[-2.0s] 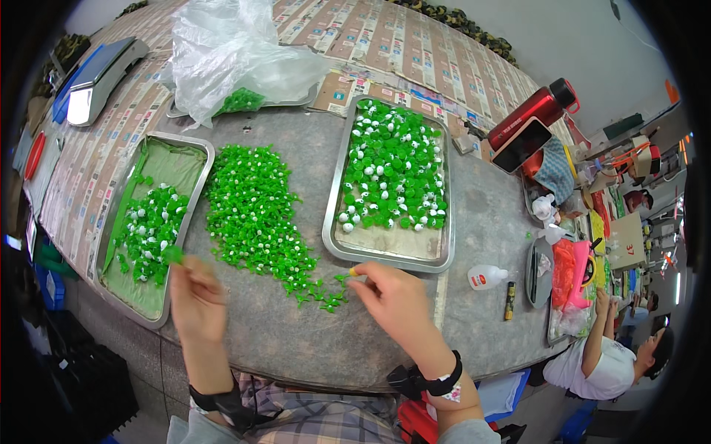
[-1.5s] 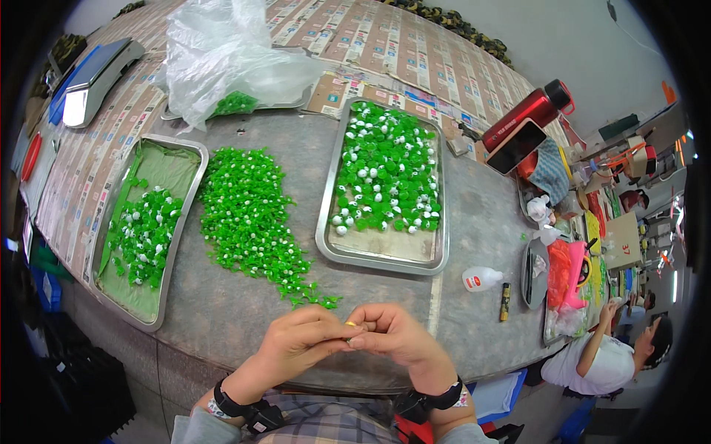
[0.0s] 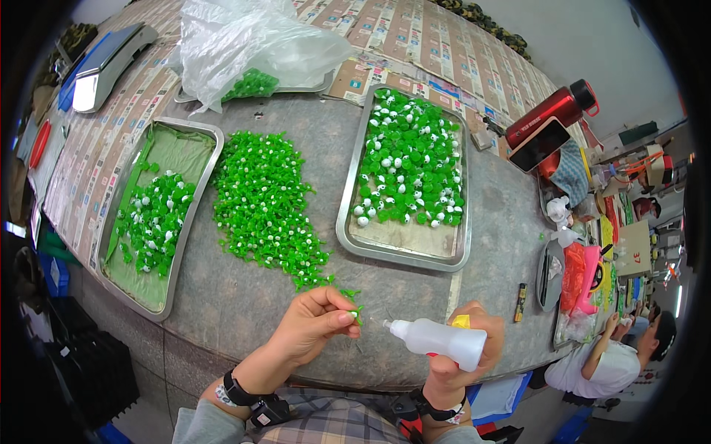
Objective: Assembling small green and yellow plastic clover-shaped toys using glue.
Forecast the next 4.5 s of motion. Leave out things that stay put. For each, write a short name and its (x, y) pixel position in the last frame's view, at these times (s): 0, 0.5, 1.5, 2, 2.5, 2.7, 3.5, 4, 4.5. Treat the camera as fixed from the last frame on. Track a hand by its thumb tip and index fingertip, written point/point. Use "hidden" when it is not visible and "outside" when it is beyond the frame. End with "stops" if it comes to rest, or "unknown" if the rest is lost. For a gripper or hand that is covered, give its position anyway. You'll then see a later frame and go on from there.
white plastic glue bottle: (442, 342) (446, 338) (500, 315) (503, 275) stops
small green plastic stem piece: (355, 315) (357, 314) (360, 315) (359, 310) (353, 308) (351, 309) (363, 330) (359, 319) (361, 313)
green and white toy head: (362, 221) (362, 221) (362, 221) (362, 221) (365, 221) (370, 232) (371, 304) (372, 318) (371, 316)
left hand: (349, 315)/(343, 312) (348, 313)/(345, 314) (351, 317)/(346, 311) (349, 311)/(345, 305) (344, 308)/(340, 301) (343, 308)/(339, 303) (358, 329)/(353, 322) (350, 322)/(350, 313) (355, 319)/(353, 314)
right hand: (417, 369)/(464, 323) (419, 365)/(466, 322) (497, 323)/(514, 297) (524, 277)/(545, 265) (372, 226)/(380, 219) (379, 238)/(386, 231) (376, 309)/(370, 288) (377, 324)/(376, 308) (378, 323)/(377, 310)

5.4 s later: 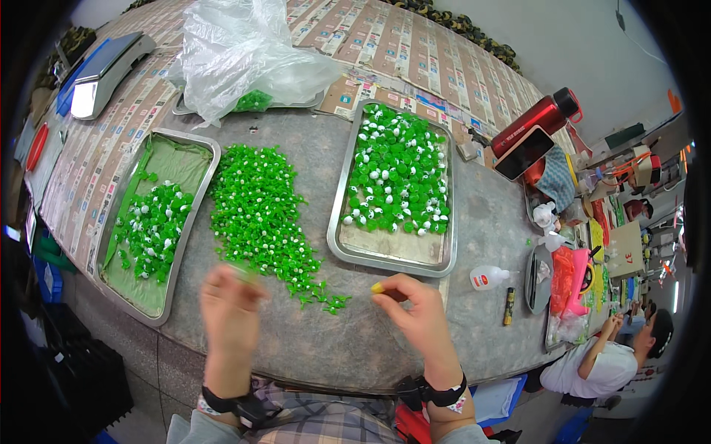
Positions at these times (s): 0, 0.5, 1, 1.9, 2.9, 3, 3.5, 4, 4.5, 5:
white plastic glue bottle: (487, 277) (487, 277) (484, 275) (423, 336) (432, 334) (430, 334) (500, 292) (486, 276) stops
small green plastic stem piece: hidden (352, 319) (348, 317) (343, 318) (345, 318) (346, 318) (347, 315) (344, 313) (337, 314) (348, 324)
left hand: (230, 281)/(235, 273) (337, 326)/(348, 313) (341, 316)/(353, 307) (337, 319)/(336, 315) (341, 322)/(335, 315) (340, 322)/(335, 314) (341, 320)/(335, 312) (340, 318)/(334, 311) (332, 317)/(327, 309) (341, 327)/(341, 318)
right hand: (374, 298)/(374, 288) (361, 318)/(365, 311) (487, 279)/(501, 270) (405, 373)/(442, 325) (434, 359)/(454, 321) (429, 357)/(450, 321) (500, 298)/(509, 283) (493, 268)/(511, 251) (363, 244)/(366, 237) (366, 329)/(359, 311)

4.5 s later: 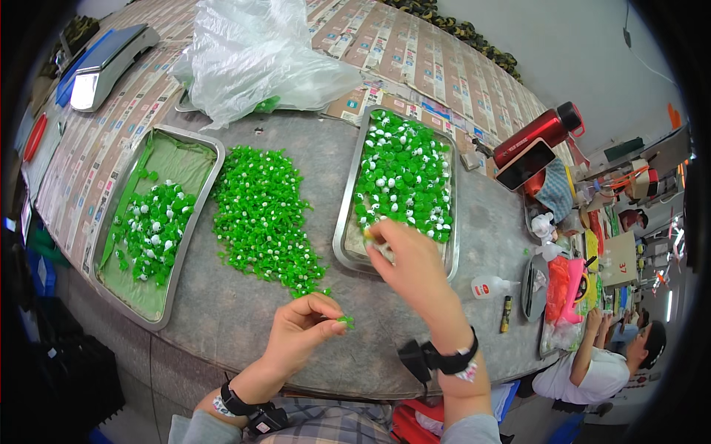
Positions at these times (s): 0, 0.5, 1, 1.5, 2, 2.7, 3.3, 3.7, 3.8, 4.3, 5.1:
white plastic glue bottle: (489, 287) (489, 287) (489, 287) (489, 287) (489, 287) (489, 287) (489, 287) (489, 287) (489, 287) (498, 295) (436, 344)
small green plastic stem piece: (345, 322) (356, 332) (359, 328) (361, 332) (357, 331) hidden hidden hidden hidden hidden hidden
small green plastic stem piece: hidden hidden hidden hidden hidden hidden (373, 316) (373, 344) (352, 328) (359, 332) (353, 325)
small green plastic stem piece: hidden hidden hidden hidden hidden (355, 305) (380, 294) stops
left hand: (340, 324)/(335, 316) (350, 334)/(349, 326) (349, 328)/(348, 322) (354, 335)/(352, 328) (345, 332)/(345, 327) (311, 307)/(314, 301) (354, 329)/(356, 321) (363, 347)/(371, 337) (347, 331)/(351, 324) (351, 327)/(352, 320) (345, 324)/(341, 320)
right hand: (373, 252)/(376, 245) (373, 336)/(367, 318) (379, 337)/(381, 320) (375, 336)/(375, 323) (371, 332)/(364, 318) (365, 313)/(372, 308) (383, 324)/(388, 316) (431, 328)/(433, 323) (496, 309)/(508, 303) (485, 298)/(495, 284) (413, 368)/(451, 330)

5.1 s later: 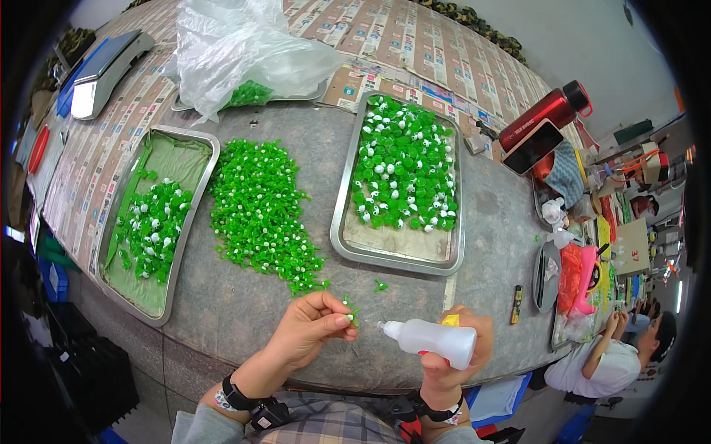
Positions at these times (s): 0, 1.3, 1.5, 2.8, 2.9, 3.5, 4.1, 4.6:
white plastic glue bottle: (435, 341) (441, 340) (469, 331) (503, 274) stops
small green plastic stem piece: (352, 319) (356, 319) (356, 318) (356, 321) (358, 321) (358, 316) (365, 325) (314, 304)
green and white toy head: hidden hidden hidden (374, 310) (371, 313) (372, 318) (373, 322) (322, 308)
left hand: (344, 317)/(340, 314) (346, 322)/(344, 315) (347, 320)/(342, 315) (346, 322)/(346, 316) (348, 322)/(348, 315) (346, 318)/(347, 312) (358, 329)/(354, 321) (302, 311)/(303, 306)
right hand: (410, 366)/(453, 326) (431, 361)/(458, 322) (461, 341)/(486, 312) (384, 315)/(383, 297) (382, 317)/(381, 299) (377, 327)/(379, 308) (379, 326)/(374, 312) (394, 308)/(398, 292)

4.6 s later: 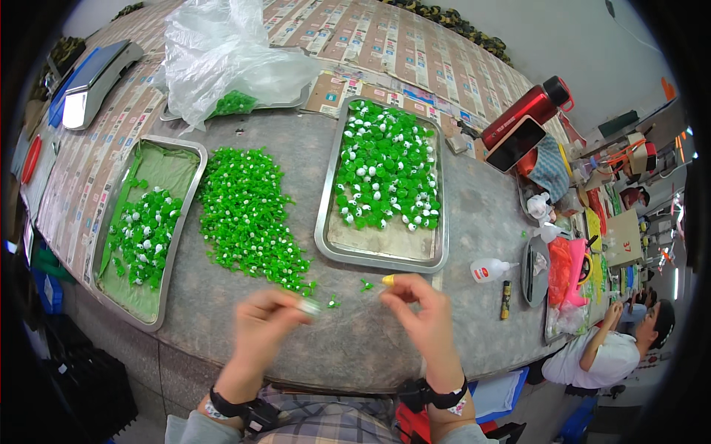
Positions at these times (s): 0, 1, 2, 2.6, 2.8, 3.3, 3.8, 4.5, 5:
white plastic glue bottle: (488, 270) (488, 270) (445, 341) (421, 342) (431, 337) (435, 337) (461, 331) (489, 271) (489, 271)
small green plastic stem piece: (367, 285) (339, 314) (344, 320) (346, 321) (345, 318) (346, 318) (347, 318) (337, 310) (343, 321)
left hand: (291, 311)/(291, 307) (331, 310)/(334, 305) (337, 321)/(335, 317) (339, 322)/(334, 319) (337, 321)/(336, 320) (339, 324)/(333, 318) (340, 323)/(334, 316) (331, 313)/(327, 306) (335, 322)/(332, 316)
right hand: (382, 306)/(384, 291) (462, 295)/(473, 284) (429, 369)/(466, 323) (400, 367)/(440, 329) (413, 356)/(452, 326) (421, 354)/(454, 329) (444, 341)/(472, 318) (467, 256)/(482, 236) (374, 309)/(378, 292)

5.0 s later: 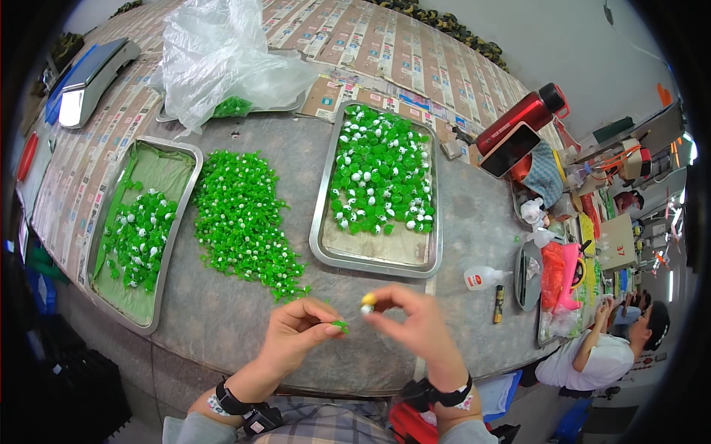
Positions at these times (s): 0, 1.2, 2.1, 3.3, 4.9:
white plastic glue bottle: (481, 277) (481, 277) (481, 277) (487, 280) (417, 330)
small green plastic stem piece: (340, 325) (349, 321) (204, 280) hidden hidden
green and white toy head: (367, 309) (357, 323) (208, 282) hidden hidden
small green plastic stem piece: (333, 304) (333, 304) (333, 304) (346, 320) hidden
left hand: (332, 325)/(329, 319) (340, 327)/(338, 322) (209, 289)/(214, 281) (337, 319)/(342, 311) unknown
right hand: (371, 313)/(374, 296) (364, 331)/(361, 315) (353, 311)/(354, 296) (484, 285)/(501, 274) (403, 355)/(442, 320)

